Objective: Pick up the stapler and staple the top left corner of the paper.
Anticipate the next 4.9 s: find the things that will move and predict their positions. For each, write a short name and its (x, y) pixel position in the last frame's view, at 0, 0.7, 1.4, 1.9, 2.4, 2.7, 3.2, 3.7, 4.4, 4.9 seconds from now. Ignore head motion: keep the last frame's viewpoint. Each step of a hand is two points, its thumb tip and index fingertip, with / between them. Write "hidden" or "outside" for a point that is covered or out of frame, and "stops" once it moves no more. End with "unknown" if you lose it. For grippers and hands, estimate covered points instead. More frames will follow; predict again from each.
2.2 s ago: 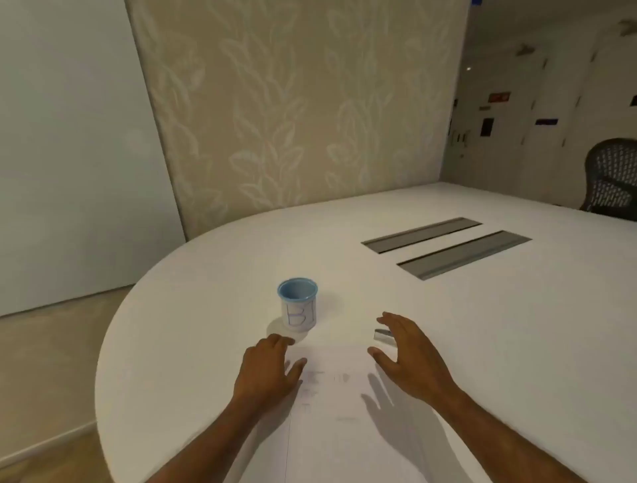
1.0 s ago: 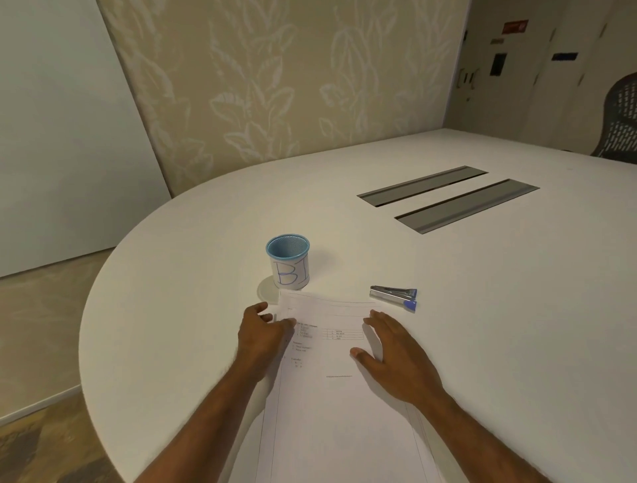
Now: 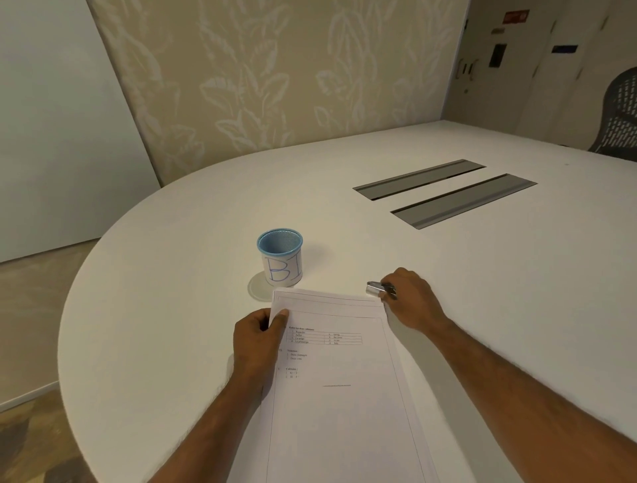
stack of printed white paper: (336, 388) (332, 393) (326, 388) (358, 371) (322, 311) (321, 317) (271, 309) (290, 333) (306, 346) (308, 346)
silver stapler with blue tip: (383, 290) (310, 336) (310, 339) (329, 271) (386, 212) (400, 207) (403, 208) (412, 213) (380, 237) (415, 245)
left hand: (284, 311)/(291, 319) (281, 308)/(295, 317) (283, 312)/(295, 313) (290, 273)/(313, 254) (329, 201)/(333, 206) (324, 208)/(326, 229) (330, 192)/(339, 223) (343, 195)/(348, 225) (352, 214)/(338, 250) (346, 214)/(344, 249)
right hand: (384, 291)/(384, 288) (304, 325)/(303, 319) (308, 323)/(303, 322) (311, 288)/(319, 273) (363, 259)/(354, 236) (394, 203)/(381, 203) (372, 236)/(382, 203) (378, 231)/(386, 199) (375, 250)/(380, 224) (388, 264)/(391, 223)

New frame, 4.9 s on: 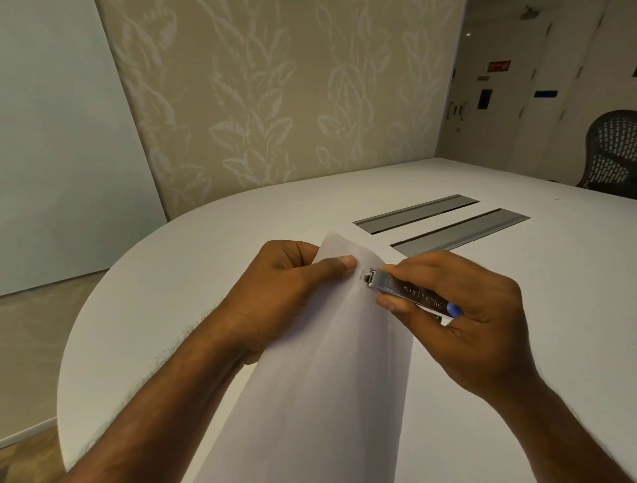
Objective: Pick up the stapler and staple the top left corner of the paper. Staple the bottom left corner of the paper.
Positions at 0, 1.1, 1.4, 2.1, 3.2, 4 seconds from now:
stack of printed white paper: (323, 383) (348, 386) (347, 389) (370, 331) (399, 401) (413, 432)
silver stapler with blue tip: (412, 294) (415, 303) (434, 290) (448, 262) (341, 437) (329, 400)
left hand: (350, 256)/(348, 288) (367, 273)/(362, 284) (358, 281)/(356, 293) (346, 245)/(349, 245) (302, 384)/(310, 396) (300, 389)/(307, 405)
right hand: (390, 304)/(392, 265) (406, 277)/(392, 273) (440, 261)/(399, 268) (420, 284)/(428, 252) (318, 462)/(328, 428) (312, 401)/(316, 387)

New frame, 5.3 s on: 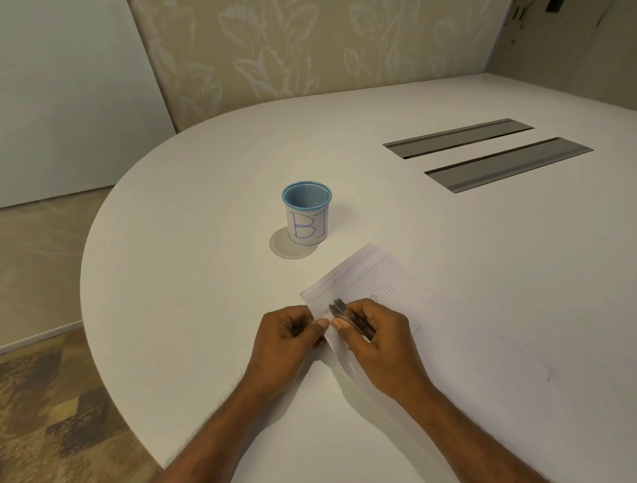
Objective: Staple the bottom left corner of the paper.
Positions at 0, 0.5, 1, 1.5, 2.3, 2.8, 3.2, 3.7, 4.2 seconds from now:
stack of printed white paper: (438, 359) (439, 362) (437, 360) (435, 355) (432, 356) (429, 356) (428, 355) (421, 355) (420, 353)
silver stapler with blue tip: (352, 319) (350, 326) (347, 321) (344, 320) (346, 322) (341, 318) (337, 313) (337, 309) (335, 306)
left hand: (322, 317)/(327, 330) (318, 313)/(323, 296) (315, 314)/(325, 301) (319, 289)/(319, 321) (311, 294)/(327, 307) (311, 295)/(324, 313) (314, 294)/(319, 319) (314, 292)/(326, 308) (314, 294)/(329, 309)

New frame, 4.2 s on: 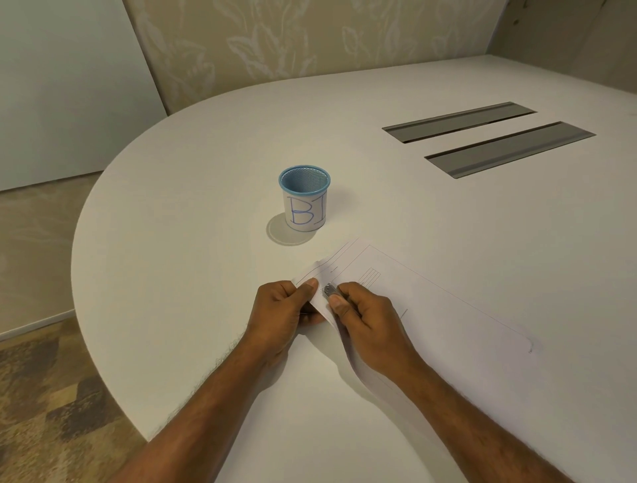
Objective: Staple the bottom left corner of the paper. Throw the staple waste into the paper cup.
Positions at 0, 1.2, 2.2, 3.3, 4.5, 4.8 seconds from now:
stack of printed white paper: (420, 341) (413, 356) (414, 347) stops
silver stapler with blue tip: (334, 294) (376, 303) (399, 289) (413, 303) stops
small metal staple: hidden hidden (347, 293) (346, 296) (348, 254) (318, 172)
left hand: (313, 281)/(329, 297) (308, 290)/(310, 312) (316, 302)/(293, 275) (328, 308)/(315, 288) stops
right hand: (333, 296)/(335, 310) (366, 291)/(363, 291) (393, 290)/(393, 281) (344, 298)/(346, 288) (349, 252)/(351, 252) (322, 175)/(319, 170)

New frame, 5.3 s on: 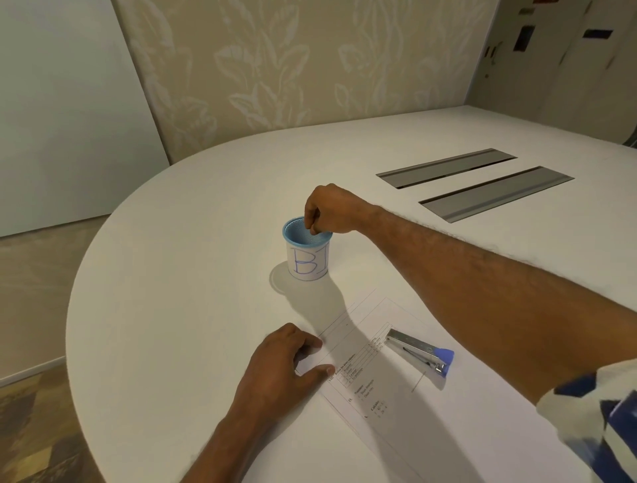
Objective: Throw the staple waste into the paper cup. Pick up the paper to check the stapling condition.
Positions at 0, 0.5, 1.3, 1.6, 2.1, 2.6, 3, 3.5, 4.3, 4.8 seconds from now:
stack of printed white paper: (423, 398) (423, 398) (423, 398) (423, 398) (423, 398) (434, 406) (430, 389) (405, 304) (418, 287) (383, 242)
silver stapler with blue tip: (420, 352) (420, 352) (420, 352) (426, 340) (438, 297) (500, 320) stops
left hand: (335, 367)/(324, 347) (339, 366)/(325, 343) (330, 338)/(312, 326) (351, 359)/(311, 327) (351, 357)/(312, 328) (338, 347)/(327, 336) (353, 309)/(345, 302) (339, 255)/(344, 250) (343, 248)/(346, 236) (297, 258)/(308, 245)
right hand: (316, 231)/(309, 229) (311, 231)/(304, 233) (384, 336)/(389, 317) (396, 327)/(400, 325) (422, 300)/(422, 292) (456, 336)/(451, 328) (439, 321)/(435, 308) (471, 270)/(466, 257) (496, 270)/(500, 257) (470, 337)/(464, 307)

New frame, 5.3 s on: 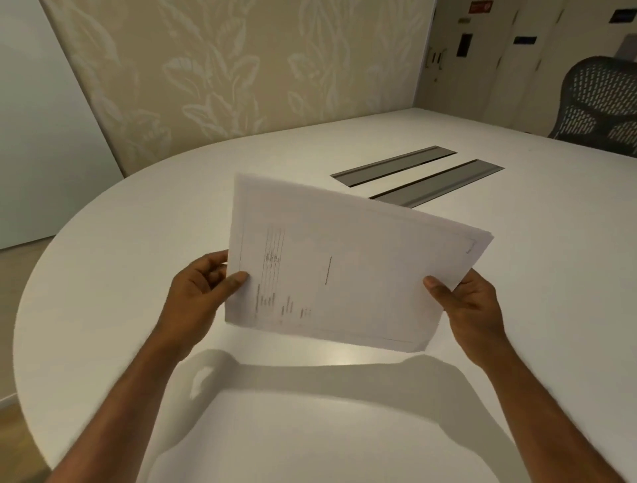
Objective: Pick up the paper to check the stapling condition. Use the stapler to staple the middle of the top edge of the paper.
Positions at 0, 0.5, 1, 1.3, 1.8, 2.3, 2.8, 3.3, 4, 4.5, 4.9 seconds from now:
stack of printed white paper: (343, 269) (336, 289) (369, 295) (375, 319) (358, 357) (349, 362) (337, 361) (346, 359) (355, 361) stops
silver stapler with blue tip: (391, 278) (391, 278) (391, 278) (391, 278) (391, 278) (391, 278) (386, 273) (375, 223) (311, 241) (300, 249) (292, 252)
left hand: (240, 271)/(242, 253) (250, 302)/(252, 285) (286, 249)/(298, 243) (278, 271)/(285, 266) (289, 300)/(297, 294) (280, 306)/(293, 308) (271, 307)/(285, 311) (284, 303)/(290, 318) (296, 303)/(304, 309) stops
right hand: (429, 278)/(430, 263) (414, 299)/(409, 284) (395, 238)/(390, 208) (400, 267)/(391, 264) (393, 314)/(388, 303) (385, 315)/(385, 317) (382, 290)/(390, 287) (385, 220)/(361, 227) (325, 252)/(316, 244) (311, 253)/(305, 253) (301, 259)/(295, 262)

